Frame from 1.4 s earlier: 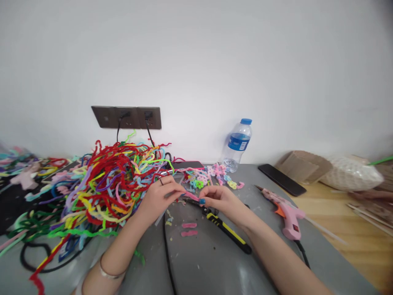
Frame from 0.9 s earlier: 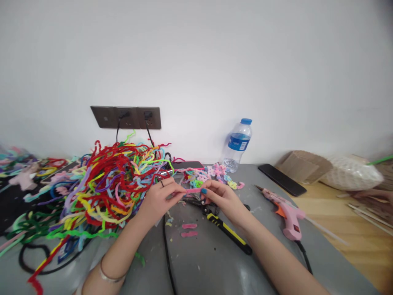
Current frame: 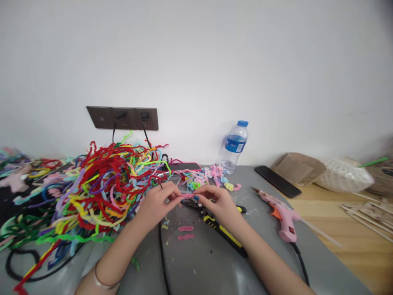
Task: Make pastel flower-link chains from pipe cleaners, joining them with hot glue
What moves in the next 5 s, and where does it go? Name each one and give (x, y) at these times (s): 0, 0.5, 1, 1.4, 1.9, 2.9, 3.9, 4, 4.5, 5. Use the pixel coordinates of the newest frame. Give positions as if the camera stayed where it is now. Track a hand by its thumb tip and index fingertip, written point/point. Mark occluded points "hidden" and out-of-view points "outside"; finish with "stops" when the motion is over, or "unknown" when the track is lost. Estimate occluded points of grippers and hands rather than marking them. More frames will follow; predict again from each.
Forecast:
long pink pipe cleaner: (189, 197) (190, 201) (190, 205) (199, 218) (201, 212) (193, 218) (191, 217) (191, 217) (196, 215) (190, 216)
short folded pink pipe cleaner piece: (185, 229) (185, 229) (185, 229) (185, 229) (188, 229) (188, 203) (188, 206) (187, 206) (188, 216) (186, 217)
left hand: (182, 194)/(179, 199) (183, 197)/(183, 200) (184, 199)/(185, 202) (186, 205)/(189, 207) (184, 227)/(185, 225) (183, 203)/(188, 203) (190, 201)/(184, 202) (190, 201)/(184, 202) (183, 212)/(185, 213) (187, 210)/(186, 210)
right hand: (195, 196)/(193, 197) (196, 201)/(197, 209) (191, 208)/(195, 216) (189, 210)/(193, 217) (191, 203)/(199, 208) (186, 210)/(193, 215) (184, 204)/(190, 208) (184, 204)/(191, 207) (189, 203)/(191, 198) (188, 201)/(189, 196)

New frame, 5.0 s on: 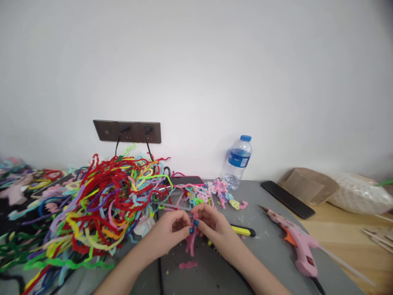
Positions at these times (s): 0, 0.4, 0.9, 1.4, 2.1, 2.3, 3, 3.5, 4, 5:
black and yellow cutting pliers: (238, 232) (238, 232) (213, 236) (228, 226) (226, 218) (214, 241) (208, 242) (210, 240) (220, 223) (225, 253)
long pink pipe cleaner: (193, 239) (204, 234) (181, 221) (164, 199) (171, 198) (175, 201) (180, 204) (178, 206) (178, 203) (192, 220)
short folded pink pipe cleaner piece: (189, 241) (179, 256) stops
left hand: (190, 232)/(188, 232) (195, 226)/(192, 230) (183, 210)/(182, 212) (166, 192)/(173, 198) (176, 203)/(181, 202) (179, 205)/(183, 207) (179, 212)/(185, 214) (179, 212)/(185, 206) (176, 206)/(181, 207) (189, 223)/(188, 237)
right hand: (191, 222)/(192, 216) (194, 221)/(195, 213) (215, 250)/(208, 224) (222, 215)/(212, 199) (219, 216)/(207, 218) (210, 242)/(199, 247) (202, 244)/(201, 250) (200, 242)/(205, 241) (220, 229)/(217, 219) (196, 226)/(196, 225)

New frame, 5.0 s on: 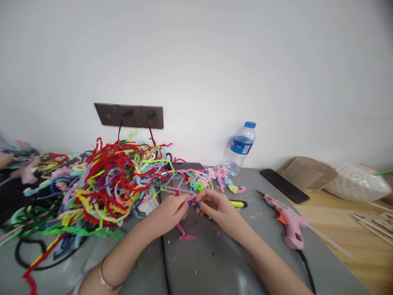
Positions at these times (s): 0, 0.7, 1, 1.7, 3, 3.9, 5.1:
long pink pipe cleaner: (192, 199) (211, 209) (209, 209) (204, 200) (200, 210) (202, 215) (198, 200)
short folded pink pipe cleaner piece: (181, 229) (181, 229) (181, 229) (186, 218) (192, 195) (188, 193) (194, 214)
left hand: (189, 202)/(188, 214) (190, 212)/(196, 209) (179, 218)/(183, 221) (176, 218)/(181, 219) (184, 197)/(185, 196) (182, 196)/(182, 196) (192, 203)/(192, 205)
right hand: (196, 204)/(196, 203) (207, 188)/(204, 185) (207, 190)/(207, 187) (200, 193)/(199, 189) (194, 200)/(194, 202) (197, 198)/(199, 198) (202, 193)/(203, 194)

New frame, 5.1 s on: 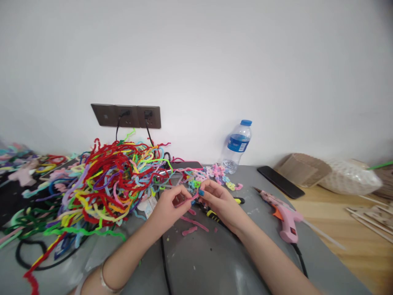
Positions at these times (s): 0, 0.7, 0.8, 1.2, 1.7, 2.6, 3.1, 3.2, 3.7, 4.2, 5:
long pink pipe cleaner: (196, 197) (197, 193) (197, 193) (200, 193) (208, 193) (201, 206) (203, 207) (204, 207) (197, 203) (200, 209) (197, 205)
short folded pink pipe cleaner piece: (192, 212) (192, 212) (192, 212) (192, 212) (192, 212) (190, 192) (192, 194) (192, 194) (192, 199) (192, 198) (191, 195)
left hand: (190, 201)/(190, 202) (187, 196)/(189, 200) (187, 195)/(187, 201) (189, 198)/(190, 204) (184, 200)/(189, 204) (181, 194)/(184, 194) (184, 196)/(188, 197) (185, 196)/(189, 197) (191, 198)/(192, 201) (188, 196)/(189, 200) (187, 195)/(187, 197)
right hand: (199, 191)/(201, 192) (206, 184)/(207, 188) (208, 182)/(208, 186) (209, 181)/(210, 184) (213, 178)/(213, 179) (196, 196)/(196, 187) (196, 193)/(196, 194) (195, 194)/(195, 194) (191, 200)/(192, 194) (191, 201)/(195, 204) (191, 198)/(189, 198)

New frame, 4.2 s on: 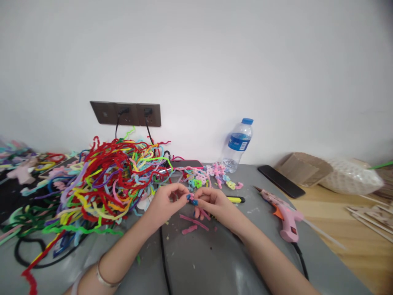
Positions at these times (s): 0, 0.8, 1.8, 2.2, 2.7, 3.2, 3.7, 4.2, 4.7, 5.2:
long pink pipe cleaner: (200, 208) (197, 204) (197, 206) (196, 195) (201, 199) (196, 205) (190, 209) (192, 204) (203, 208) (197, 211)
short folded pink pipe cleaner piece: (192, 197) (191, 194) (191, 195) (187, 188) (186, 187) (187, 188) (188, 189) (188, 189) (189, 192) (191, 193)
left hand: (188, 195)/(188, 199) (187, 194)/(187, 196) (188, 194)/(189, 196) (183, 190)/(187, 189) (182, 187)/(183, 186) (180, 189)/(183, 188) (182, 189)/(186, 189) (182, 189)/(186, 189) (183, 193)/(183, 192) (188, 193)/(186, 194)
right hand: (191, 200)/(195, 203) (191, 197)/(189, 196) (192, 197)/(193, 201) (197, 189)/(198, 190) (201, 187)/(201, 189) (194, 195)/(197, 194) (188, 201)/(194, 199) (190, 195)/(194, 191) (201, 200)/(194, 192) (193, 200)/(192, 191)

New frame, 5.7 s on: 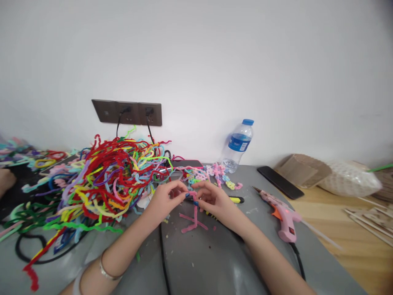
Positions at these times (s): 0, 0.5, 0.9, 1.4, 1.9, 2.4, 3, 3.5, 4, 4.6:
long pink pipe cleaner: (196, 211) (196, 209) (197, 207) (200, 205) (196, 198) (196, 195) (196, 195) (199, 195) (199, 199) (200, 219)
short folded pink pipe cleaner piece: (192, 193) (192, 195) (191, 197) (189, 217) stops
left hand: (186, 194)/(187, 195) (185, 195)/(187, 196) (185, 196)/(188, 197) (187, 197)/(189, 193) (190, 202)/(197, 199) (187, 198)/(191, 201) (187, 197)/(192, 198) (189, 206)/(184, 215) (192, 205)/(186, 214) (181, 189)/(183, 189)
right hand: (192, 202)/(191, 190) (191, 200)/(191, 197) (191, 196)/(192, 196) (198, 189)/(203, 191) (203, 184)/(207, 188) (204, 184)/(209, 187) (199, 188)/(207, 190) (202, 185)/(211, 188) (199, 188)/(204, 189) (196, 205)/(191, 193)

